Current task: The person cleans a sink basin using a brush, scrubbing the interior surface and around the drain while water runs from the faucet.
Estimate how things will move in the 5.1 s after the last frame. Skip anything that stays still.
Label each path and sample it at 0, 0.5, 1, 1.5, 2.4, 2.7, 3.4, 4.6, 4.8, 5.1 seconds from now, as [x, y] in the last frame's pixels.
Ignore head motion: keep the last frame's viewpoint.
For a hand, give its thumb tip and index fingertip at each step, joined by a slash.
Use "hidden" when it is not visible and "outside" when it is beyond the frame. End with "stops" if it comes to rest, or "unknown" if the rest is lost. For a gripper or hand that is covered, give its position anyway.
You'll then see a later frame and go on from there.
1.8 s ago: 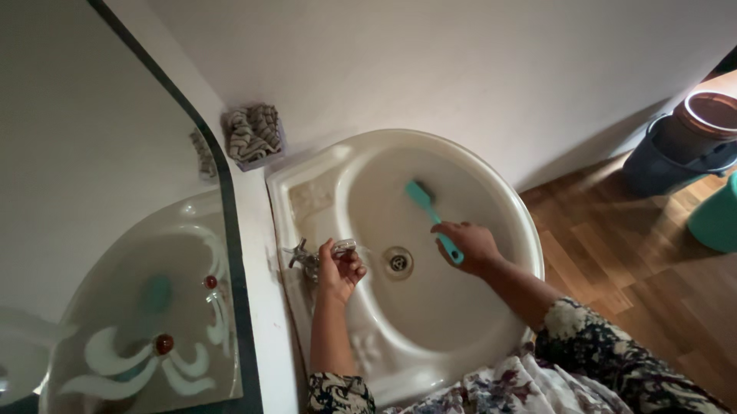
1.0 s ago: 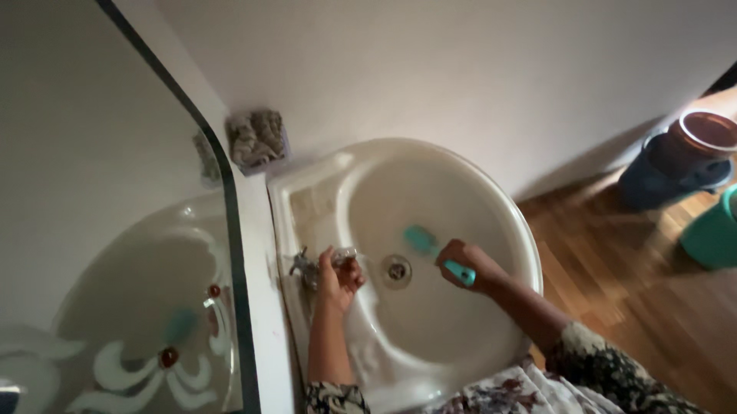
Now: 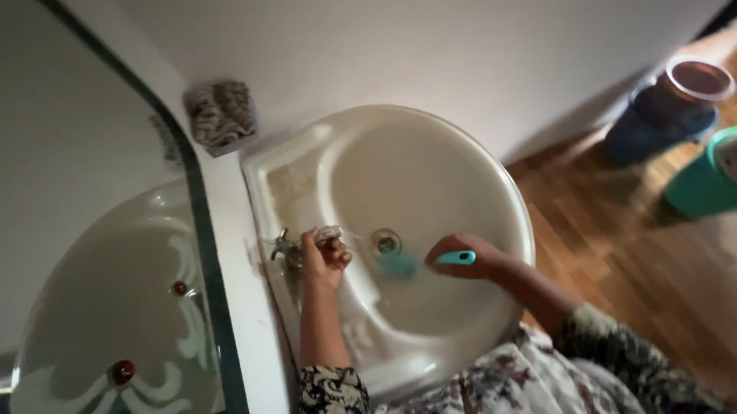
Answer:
teal scrub brush: [425, 262] [441, 254] [435, 267] [434, 286] [420, 265] [419, 263] [425, 230] [421, 250] [430, 224] [422, 234]
right hand: [439, 271]/[431, 263] [451, 273]/[443, 265] [448, 277]/[441, 270] [456, 294]/[448, 288] [432, 272]/[425, 267] [431, 269]/[425, 267] [434, 250]/[430, 240] [428, 259]/[421, 252] [435, 237]/[433, 230] [430, 248]/[425, 237]

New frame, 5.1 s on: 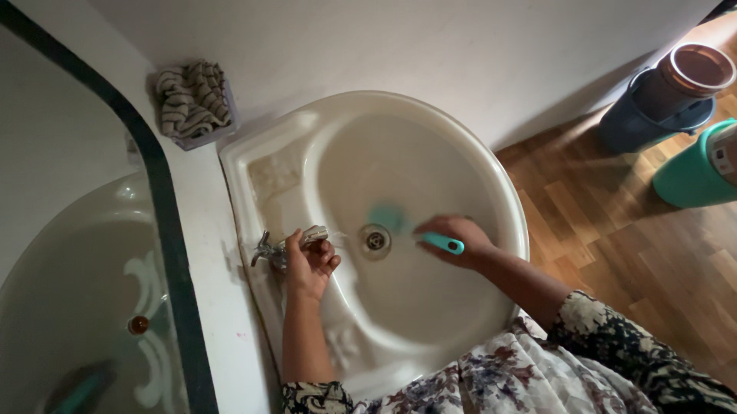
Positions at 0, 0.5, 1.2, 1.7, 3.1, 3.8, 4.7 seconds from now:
teal scrub brush: [415, 231] [415, 234] [411, 245] [417, 223] [418, 254] [438, 219] [404, 252]
right hand: [423, 247]/[418, 234] [420, 251]/[414, 236] [419, 257]/[409, 244] [423, 238]/[419, 222] [423, 257]/[418, 249] [438, 193]/[444, 203] [419, 271]/[416, 268]

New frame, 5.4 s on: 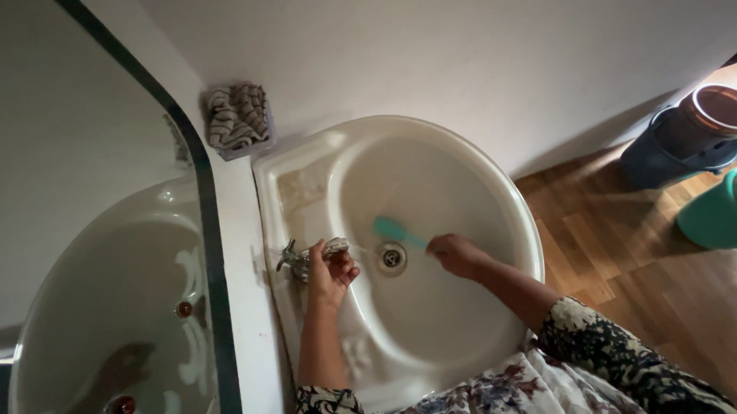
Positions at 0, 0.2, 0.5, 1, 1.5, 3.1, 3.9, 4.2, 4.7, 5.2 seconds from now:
teal scrub brush: [419, 241] [422, 251] [435, 215] [434, 202] [417, 219] [413, 230] [427, 209] [428, 198] [423, 191] [411, 246]
right hand: [437, 255]/[428, 251] [436, 259]/[428, 252] [445, 226]/[436, 216] [438, 240]/[433, 215] [428, 230]/[419, 213] [424, 239]/[416, 233] [442, 224]/[440, 211] [437, 223]/[432, 212] [440, 230]/[435, 206] [437, 239]/[432, 229]

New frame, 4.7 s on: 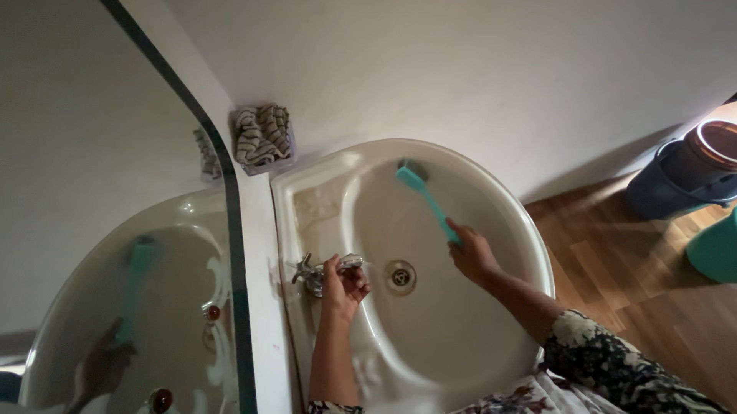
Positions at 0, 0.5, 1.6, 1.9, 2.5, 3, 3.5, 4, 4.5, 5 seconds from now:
teal scrub brush: [438, 212] [424, 266] [447, 233] [427, 307] [425, 320] [449, 292] [451, 307] [435, 302] [449, 301] [465, 287]
right hand: [453, 250]/[449, 227] [450, 259]/[445, 250] [457, 257]/[455, 247] [445, 326]/[443, 309] [440, 347]/[435, 353] [448, 314]/[447, 310] [452, 326]/[449, 330] [442, 322]/[438, 327] [456, 311]/[452, 313] [466, 301]/[455, 301]

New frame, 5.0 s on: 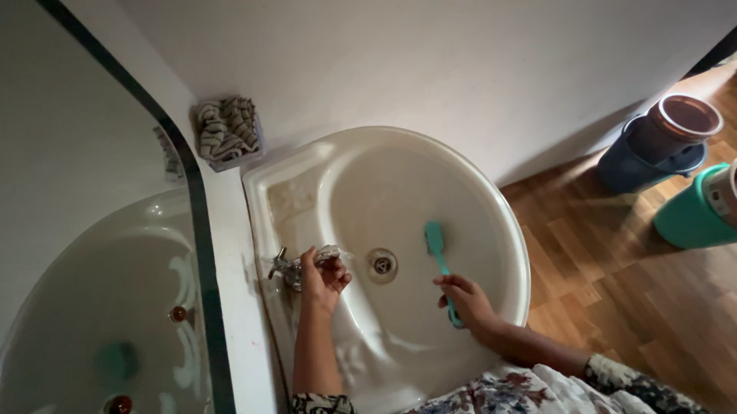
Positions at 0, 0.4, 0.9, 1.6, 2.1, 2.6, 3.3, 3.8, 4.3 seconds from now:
teal scrub brush: [444, 273] [425, 292] [411, 314] [415, 307] [438, 267] [434, 278] [451, 285] [444, 248] [430, 273]
right hand: [445, 287]/[435, 287] [439, 291]/[429, 293] [420, 326]/[416, 329] [430, 325]/[418, 328] [436, 290]/[426, 291] [437, 296]/[421, 284] [461, 316]/[446, 293] [451, 292]/[437, 265] [457, 286]/[436, 273]

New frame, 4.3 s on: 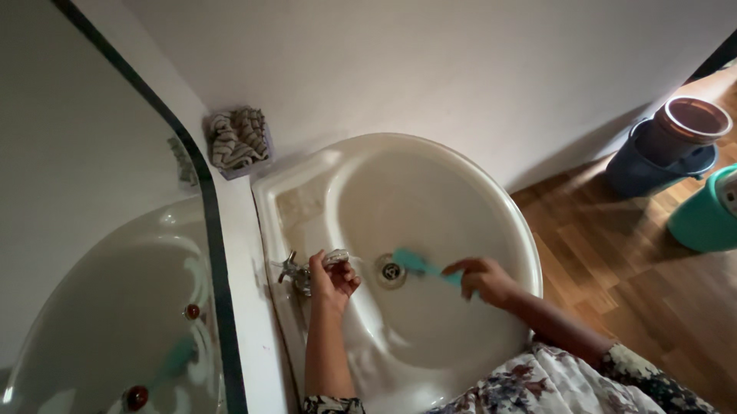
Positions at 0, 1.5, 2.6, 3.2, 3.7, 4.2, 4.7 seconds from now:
teal scrub brush: [439, 271] [446, 227] [464, 239] [462, 247] [431, 283] [448, 260] [442, 223]
right hand: [466, 284]/[445, 272] [448, 254]/[445, 242] [474, 243]/[477, 241] [471, 248]/[476, 246] [444, 262]/[445, 262] [456, 242]/[456, 248] [453, 239]/[451, 232]

